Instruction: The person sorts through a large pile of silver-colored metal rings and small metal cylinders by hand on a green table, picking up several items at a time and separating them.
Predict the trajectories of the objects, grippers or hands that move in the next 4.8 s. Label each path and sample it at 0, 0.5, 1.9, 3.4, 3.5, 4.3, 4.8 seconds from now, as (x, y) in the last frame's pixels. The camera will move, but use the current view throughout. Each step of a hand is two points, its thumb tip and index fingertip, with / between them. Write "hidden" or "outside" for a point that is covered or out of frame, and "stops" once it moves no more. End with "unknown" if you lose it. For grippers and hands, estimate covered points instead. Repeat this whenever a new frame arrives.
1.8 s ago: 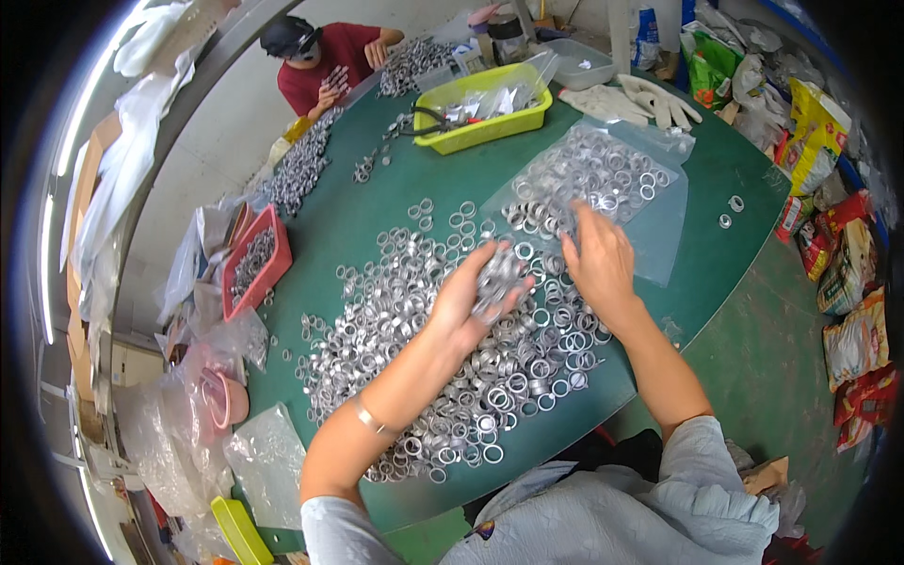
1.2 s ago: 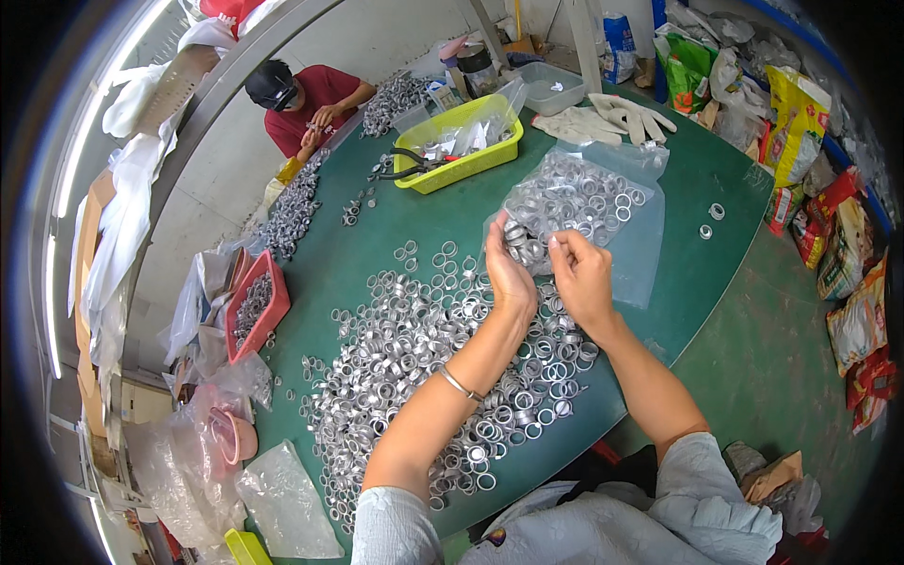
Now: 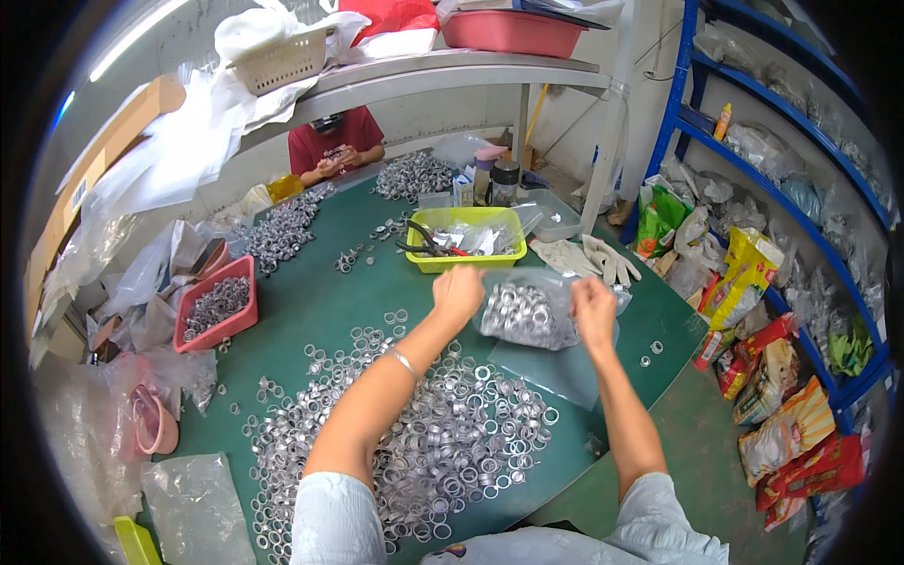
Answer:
clear plastic bag filled with metal rings: (527, 309) (520, 296) (495, 347) stops
large pile of silver metal rings: (395, 438) (395, 438) (371, 443) (368, 446) (367, 447) (361, 454) (368, 452)
left hand: (484, 274)/(470, 286) (485, 241)/(478, 262) (389, 517)/(375, 491) (302, 434)/(283, 422) (292, 432)/(273, 422) (296, 460)/(274, 437) (352, 446)/(358, 422)
right hand: (574, 283)/(572, 293) (579, 247)/(581, 258) (432, 522)/(403, 471) (385, 479)/(372, 465) (400, 479)/(386, 466) (399, 436)/(385, 416) (455, 415)/(451, 399)

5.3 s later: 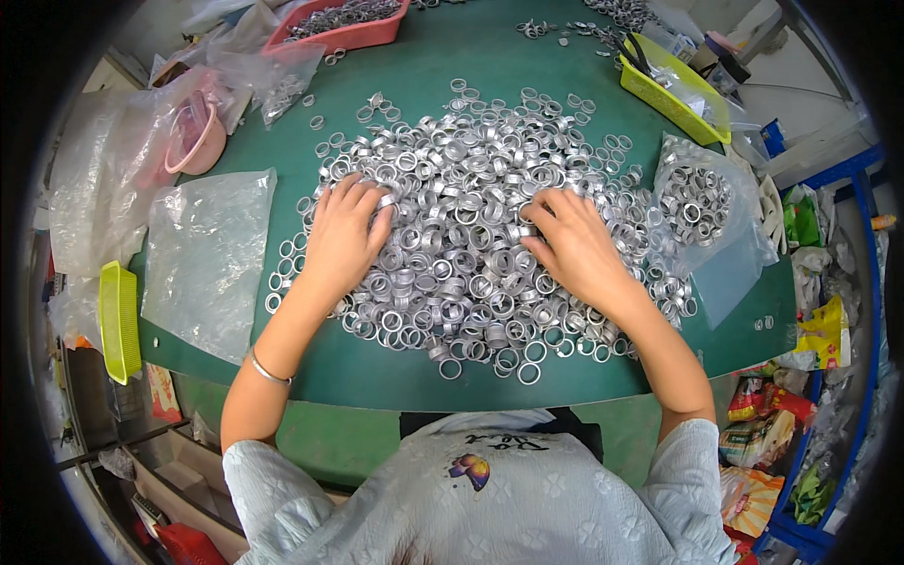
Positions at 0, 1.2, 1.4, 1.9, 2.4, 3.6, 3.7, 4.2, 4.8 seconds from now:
handful of silver metal rings: hidden hidden hidden (468, 351) (468, 346) (459, 330) (452, 331) (303, 311) (289, 248)
large pile of silver metal rings: (469, 237) (442, 236) stops
silver metal ring: (308, 100) (308, 100) (308, 100) (308, 100) (308, 100) (308, 100) (308, 100) (308, 100) (302, 126)
left hand: (385, 213)/(381, 190) (433, 347)/(441, 302) (456, 356)/(462, 314) (470, 332)/(492, 300) (476, 310)/(493, 284) (451, 291)/(473, 274) (452, 296)/(474, 281) (295, 278)/(317, 289) (280, 226)/(301, 211)
right hand: (531, 237)/(535, 222) (476, 211)/(482, 202) (483, 227)/(485, 218) (475, 209)/(486, 204) (491, 177)/(500, 171) (464, 252)/(465, 243) (460, 232)/(462, 223) (341, 107)/(334, 98) (309, 123)/(306, 130)

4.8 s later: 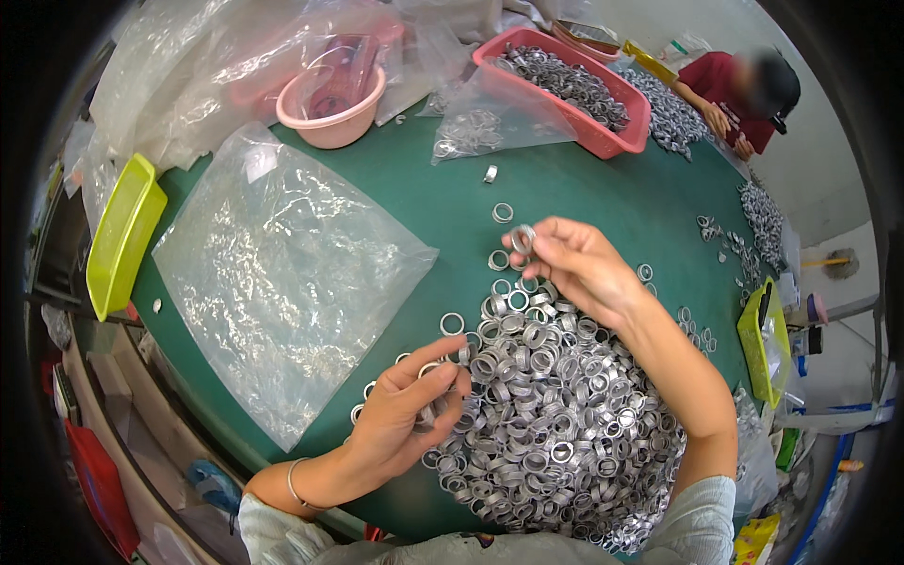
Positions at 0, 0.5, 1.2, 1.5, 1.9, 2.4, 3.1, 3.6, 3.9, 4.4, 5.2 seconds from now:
handful of silver metal rings: (435, 390) (431, 388) (433, 394) (428, 396) (433, 392) (435, 392) (436, 390) (451, 383) (443, 388) (431, 403) (419, 379)
silver metal ring: (490, 174) (490, 174) (517, 208) (509, 201) (518, 221) (517, 228) hidden hidden hidden hidden hidden
silver metal ring: (503, 213) (503, 213) (503, 213) (503, 213) (500, 240) (504, 245) (512, 258) (485, 369) (480, 371) hidden hidden
left hand: (440, 362)/(463, 343) (442, 352)/(452, 340) (443, 351)/(461, 340) (443, 364)/(455, 346) (452, 372)/(458, 349) (455, 372)/(462, 349) (458, 372)/(467, 344) (471, 377)/(481, 354) (463, 379)/(480, 351) (449, 366)/(464, 343) (427, 364)/(435, 328)
right hand: (533, 243)/(521, 243) (515, 214)/(520, 198) (514, 215)/(510, 200) (510, 210)/(503, 195) (509, 228)/(506, 217) (510, 245)/(503, 226) (528, 247)/(498, 239) (500, 380)/(472, 342) (500, 390)/(472, 347) (541, 392)/(521, 354) (545, 153)/(540, 129)

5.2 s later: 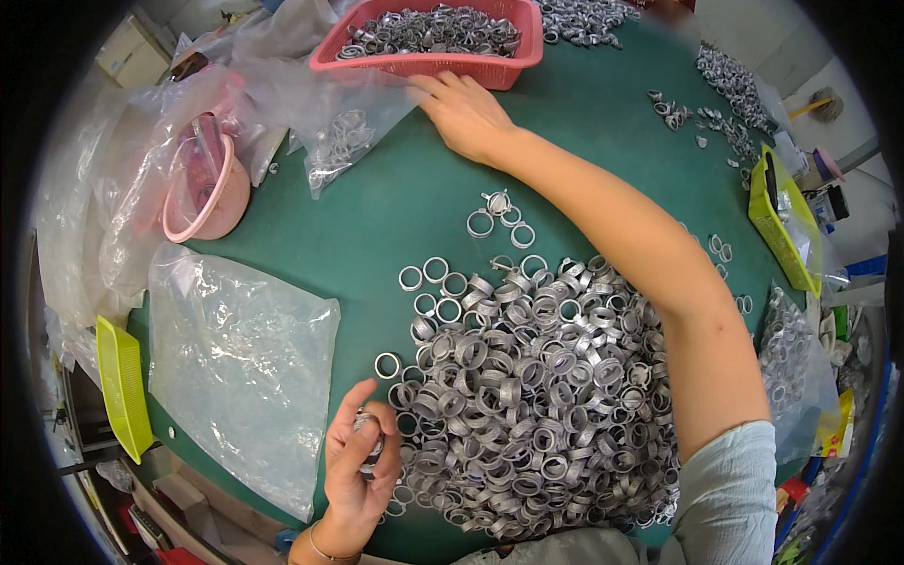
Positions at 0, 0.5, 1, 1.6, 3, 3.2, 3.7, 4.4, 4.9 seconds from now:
handful of silver metal rings: (369, 439) (371, 443) (380, 436) (630, 556) (641, 542) (638, 529) (637, 529) (620, 518) (613, 500)
silver metal ring: hidden (445, 100) (581, 359) (673, 541) hidden hidden hidden hidden hidden
left hand: (367, 425)/(371, 378) (371, 429)/(375, 388) (408, 429)/(403, 392) (661, 547)/(669, 530) (658, 541)/(679, 515) (660, 528)/(677, 508) (662, 512)/(681, 494) (646, 500)/(658, 481) (629, 475)/(639, 437)
right hand: (437, 117)/(418, 95) (448, 105)/(443, 93) (582, 362)/(553, 360) (674, 543)/(683, 540) (714, 468)/(719, 449) (690, 430)/(696, 411) (649, 407)/(660, 395) (665, 428)/(663, 410) (660, 458)/(659, 442)

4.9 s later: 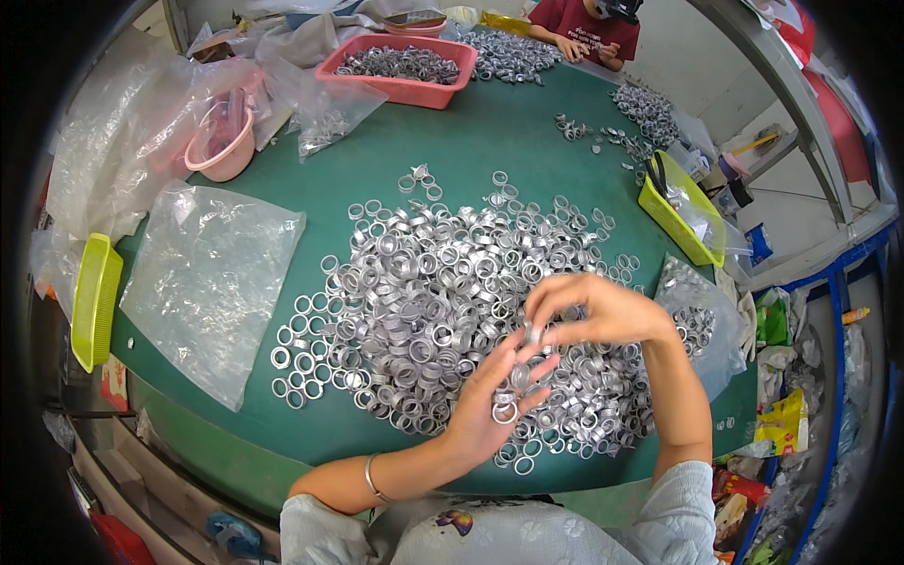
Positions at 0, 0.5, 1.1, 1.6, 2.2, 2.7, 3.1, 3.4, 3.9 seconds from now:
handful of silver metal rings: (513, 393) (510, 387) (511, 388) (515, 392) (517, 393) (519, 381) stops
silver metal ring: hidden hidden hidden hidden hidden hidden (536, 235) (542, 317) hidden
left hand: (519, 355)/(531, 335) (512, 348)/(518, 325) (507, 348)/(521, 356) (523, 362)/(539, 350) (526, 359)/(542, 348) (521, 354)/(535, 337) (520, 352)/(535, 331) (512, 345)/(525, 322) (514, 347)/(534, 330)
right hand: (545, 336)/(542, 323) (533, 301)/(534, 291) (549, 291)/(542, 280) (503, 226)/(502, 211) (545, 244)/(538, 251) (532, 223)/(519, 209) (538, 240)/(534, 242) (547, 297)/(526, 293) (508, 204)/(497, 200)

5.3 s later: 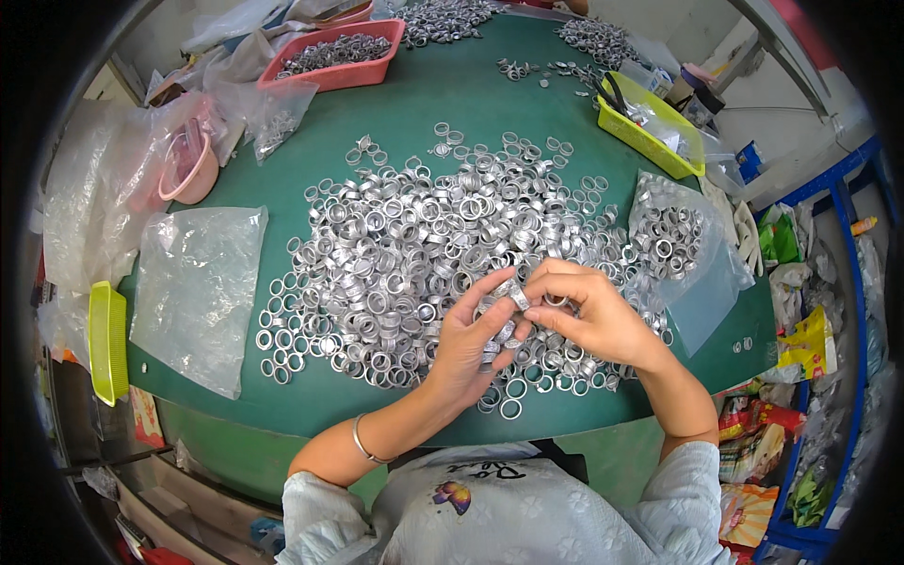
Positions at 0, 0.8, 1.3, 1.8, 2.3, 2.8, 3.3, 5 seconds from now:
handful of silver metal rings: (501, 322) (488, 346) (478, 379) (513, 401) (547, 391) (663, 258) hidden hidden
left hand: (505, 298)/(513, 273) (482, 314)/(490, 300) (460, 345)/(473, 339) (501, 400)/(509, 375) (540, 412)/(549, 384) (517, 392)/(529, 380) (499, 406)/(513, 375) (480, 317)/(505, 331)
right hand: (532, 316)/(523, 305) (578, 298)/(573, 250) (523, 433)/(524, 405) (557, 378)/(525, 361) (559, 365)/(532, 347) (671, 257)/(653, 229) (541, 370)/(539, 338) (526, 277)/(515, 301)

